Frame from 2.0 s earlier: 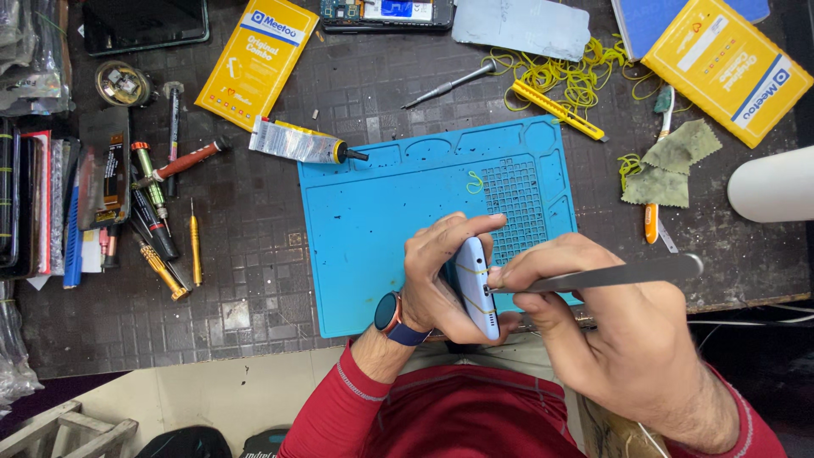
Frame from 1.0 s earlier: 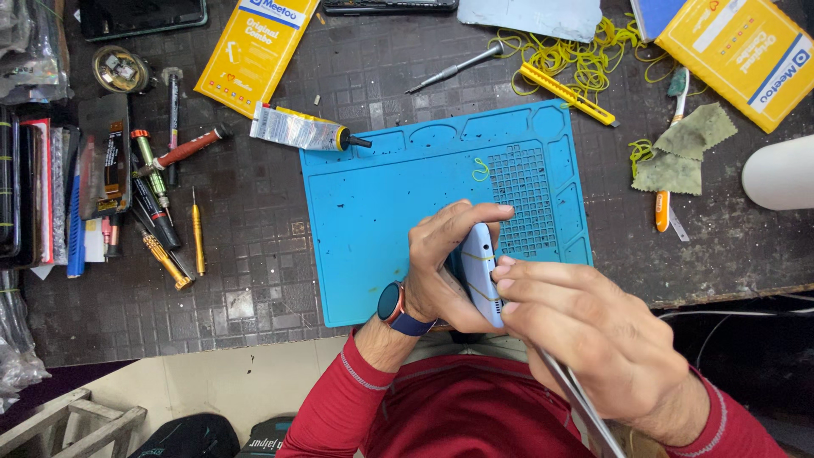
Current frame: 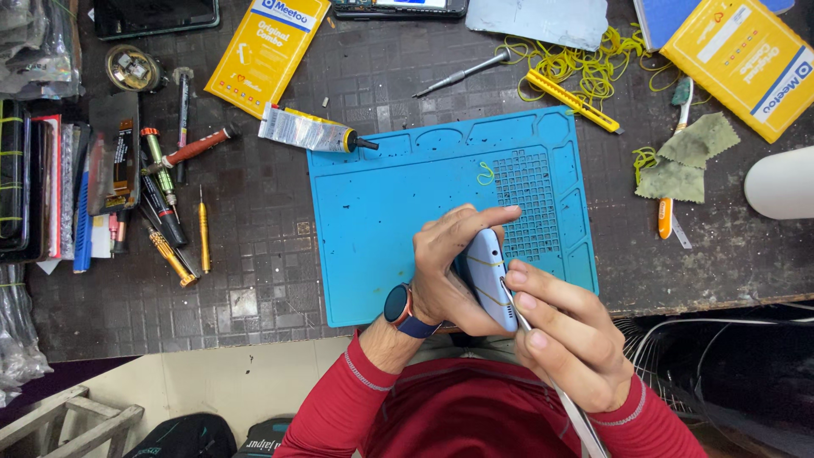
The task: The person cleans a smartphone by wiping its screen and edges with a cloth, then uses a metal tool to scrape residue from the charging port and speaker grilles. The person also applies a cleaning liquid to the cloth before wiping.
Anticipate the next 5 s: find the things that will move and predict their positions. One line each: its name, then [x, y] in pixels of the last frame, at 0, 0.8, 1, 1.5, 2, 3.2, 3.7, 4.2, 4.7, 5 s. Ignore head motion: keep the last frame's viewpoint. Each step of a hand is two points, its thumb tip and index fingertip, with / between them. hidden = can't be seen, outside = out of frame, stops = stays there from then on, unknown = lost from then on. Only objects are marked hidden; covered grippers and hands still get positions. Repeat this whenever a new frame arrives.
long metal tweezers: [555, 388] [680, 329] [675, 328] [654, 309] [586, 334] [650, 351] [650, 354] [564, 404] [586, 373] [687, 322]
right hand: [508, 321]/[534, 328] [594, 305]/[623, 284] [561, 300]/[585, 281] [547, 292]/[557, 279] [538, 312]/[527, 287] [555, 316]/[579, 300] [539, 304]/[554, 295] [509, 326]/[522, 317] [539, 303]/[566, 304] [600, 293]/[637, 275]

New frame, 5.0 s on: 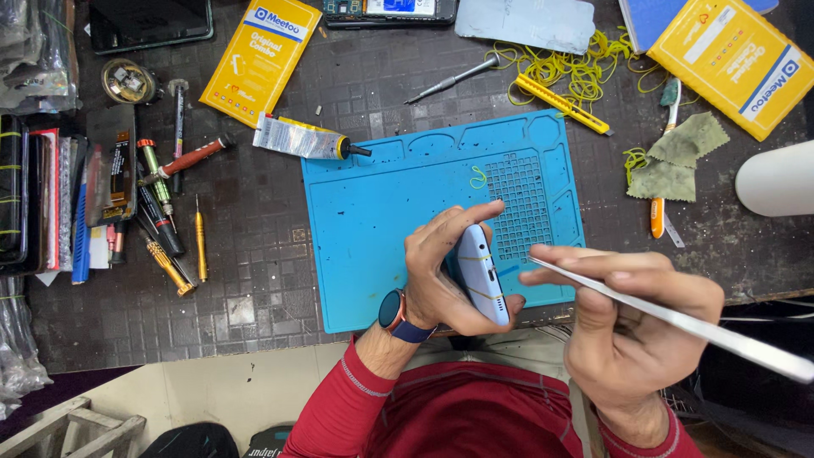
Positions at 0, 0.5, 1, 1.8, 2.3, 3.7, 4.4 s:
long metal tweezers: [669, 317] [654, 331] [733, 292] [613, 153] [679, 275] [583, 395] [560, 416]
left hand: [516, 297]/[496, 203] [515, 301]/[500, 205] [518, 300]/[501, 206] [518, 298]/[501, 207] [512, 307]/[502, 212] [509, 319]/[501, 225] [509, 309]/[493, 216]
right hand: [585, 291]/[620, 273] [545, 295]/[551, 282] [632, 261]/[669, 254] [608, 192]/[589, 187] [598, 279]/[611, 255] [516, 317]/[522, 306] [492, 331]/[514, 339]

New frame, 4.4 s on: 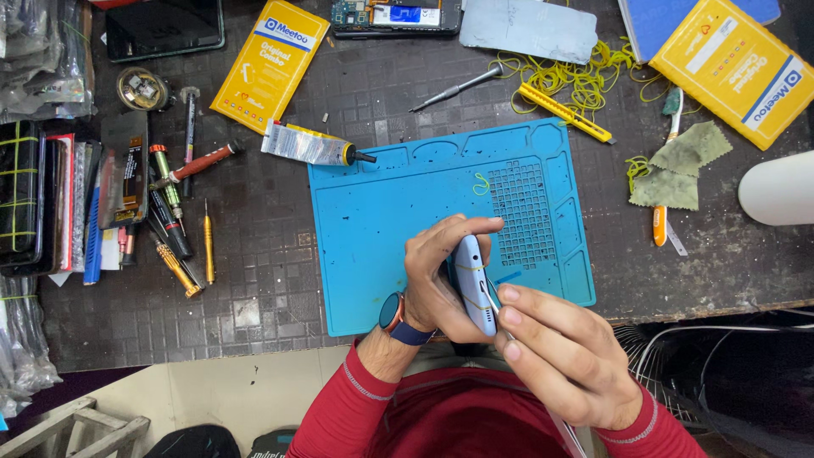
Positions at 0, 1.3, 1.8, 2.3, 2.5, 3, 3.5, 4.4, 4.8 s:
long metal tweezers: [560, 417] [571, 268] [541, 403] [546, 401] [545, 403] [648, 282] [587, 259] [549, 398] [547, 406]
right hand: [494, 333]/[514, 340] [518, 297]/[515, 275] [494, 332]/[496, 314] [497, 332]/[514, 331] [498, 336]/[515, 335] [557, 295]/[563, 270] [525, 288]/[523, 266] [503, 334]/[514, 324] [500, 337]/[520, 337]

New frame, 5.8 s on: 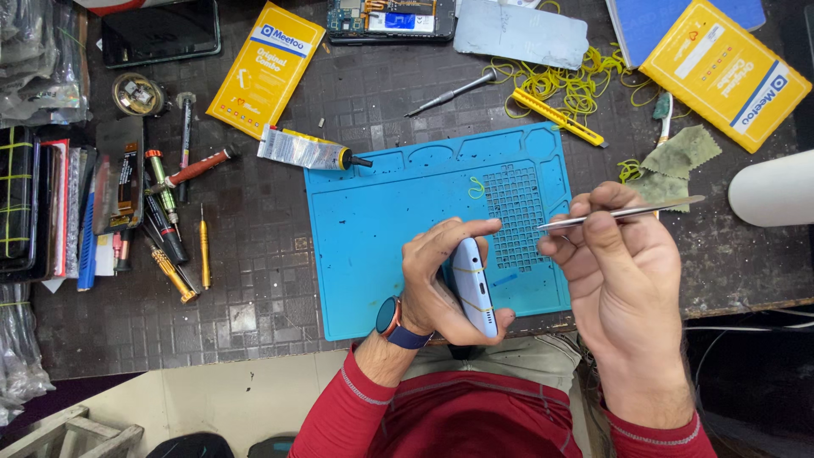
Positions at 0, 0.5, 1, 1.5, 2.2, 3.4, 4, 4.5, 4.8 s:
long metal tweezers: [622, 212] [652, 238] [598, 239] [567, 268] [538, 404] [618, 304] [577, 348] [598, 280] [557, 251]
right hand: [602, 218]/[595, 201] [572, 262]/[566, 243] [529, 273]/[523, 261] [510, 297]/[508, 271] [497, 334]/[507, 338] [517, 300]/[522, 284] [507, 312]/[503, 290] [507, 293]/[509, 277] [508, 299]/[505, 277]

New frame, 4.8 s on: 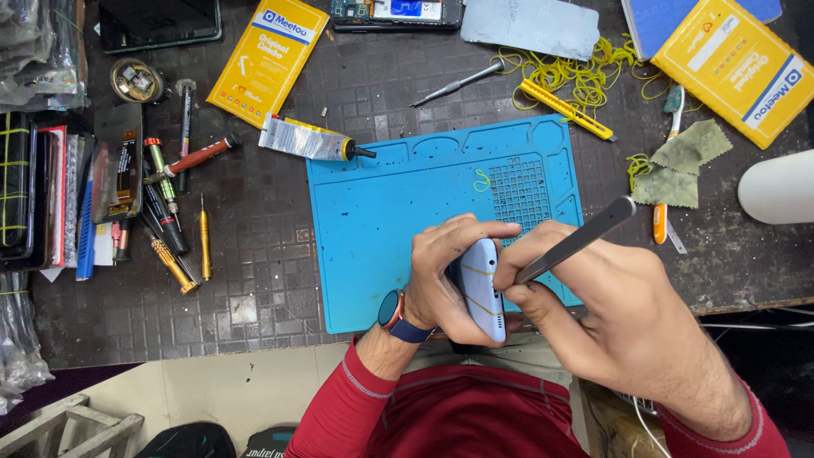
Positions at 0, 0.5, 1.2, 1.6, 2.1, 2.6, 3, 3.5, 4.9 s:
long metal tweezers: [568, 246] [594, 349] [555, 390] [658, 304] [612, 382] [535, 395] [573, 384] [645, 314] [589, 360]
right hand: [516, 294]/[514, 272] [507, 301]/[511, 288] [496, 325]/[527, 322] [550, 294]/[550, 272] [509, 304]/[521, 292] [496, 331]/[503, 318] [519, 325]/[535, 315] [531, 296]/[540, 281] [513, 304]/[514, 283]

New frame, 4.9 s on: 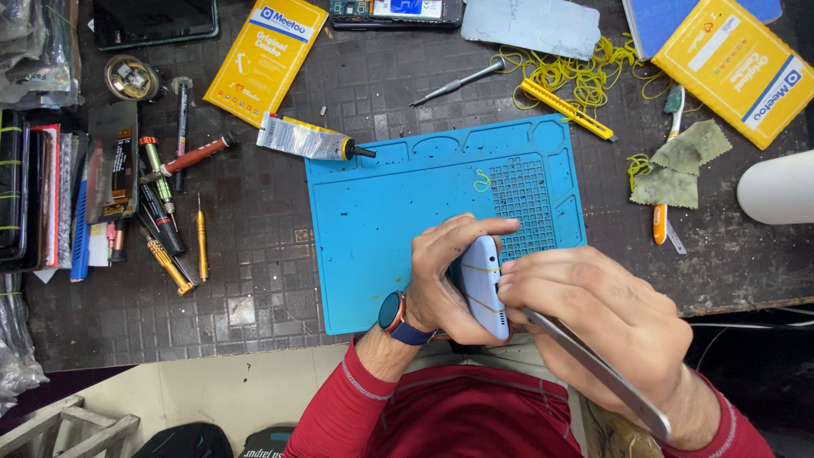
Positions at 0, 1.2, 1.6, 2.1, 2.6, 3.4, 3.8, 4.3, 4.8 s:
light blue smartphone with rubber bands: [483, 288] [482, 288] [482, 263] [432, 221] [435, 250] [467, 280] [467, 280] [467, 283] [460, 277]
long metal tweezers: [590, 360] [641, 309] [671, 248] [659, 235] [635, 221] [579, 220] [571, 215] [541, 222] [529, 372]
left hand: [508, 317]/[508, 221] [509, 311]/[512, 218] [490, 297]/[508, 217] [426, 219]/[423, 201] [494, 264]/[434, 216] [496, 321]/[510, 222] stops
right hand: [514, 304]/[516, 283] [552, 287]/[573, 270] [593, 234]/[603, 229] [608, 236]/[605, 229] [573, 240]/[587, 218] [518, 256]/[510, 242] [511, 256]/[505, 242] [499, 272]/[499, 246] [483, 314]/[486, 291]

